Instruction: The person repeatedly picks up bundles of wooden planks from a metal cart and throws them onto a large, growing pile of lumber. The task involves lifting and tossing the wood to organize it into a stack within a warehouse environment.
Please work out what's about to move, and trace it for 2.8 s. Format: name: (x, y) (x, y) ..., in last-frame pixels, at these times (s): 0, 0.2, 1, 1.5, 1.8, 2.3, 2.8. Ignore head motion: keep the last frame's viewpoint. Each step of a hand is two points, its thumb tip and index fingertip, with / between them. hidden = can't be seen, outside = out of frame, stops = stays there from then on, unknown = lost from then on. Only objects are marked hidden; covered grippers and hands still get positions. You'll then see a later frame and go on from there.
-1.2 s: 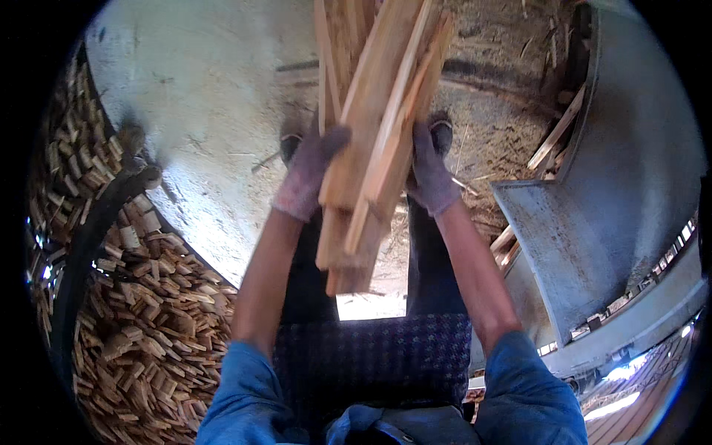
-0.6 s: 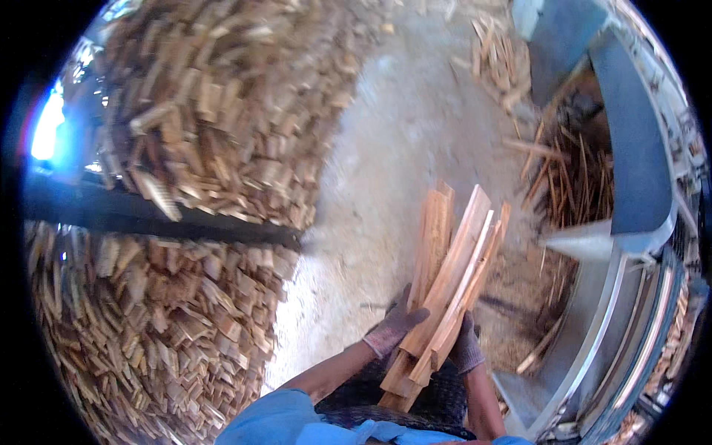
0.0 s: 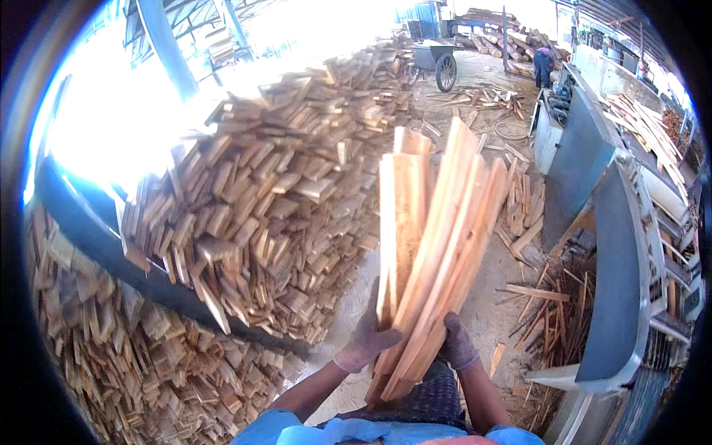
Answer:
bundle of wooden planks: (432, 256) (409, 209) (330, 102) (305, 71) (302, 50) (322, 67) (322, 67)
left hand: (398, 336)/(381, 287) (407, 282)/(377, 235) (376, 99)/(333, 102) (339, 19)/(312, 23) (326, 14)/(307, 27) (377, 53)/(358, 34) (367, 60)/(356, 49)
right hand: (449, 315)/(431, 311) (440, 267)/(432, 265) (388, 68)/(372, 88) (344, 12)/(326, 23) (334, 12)/(324, 18) (380, 47)/(375, 32) (353, 48)/(352, 40)

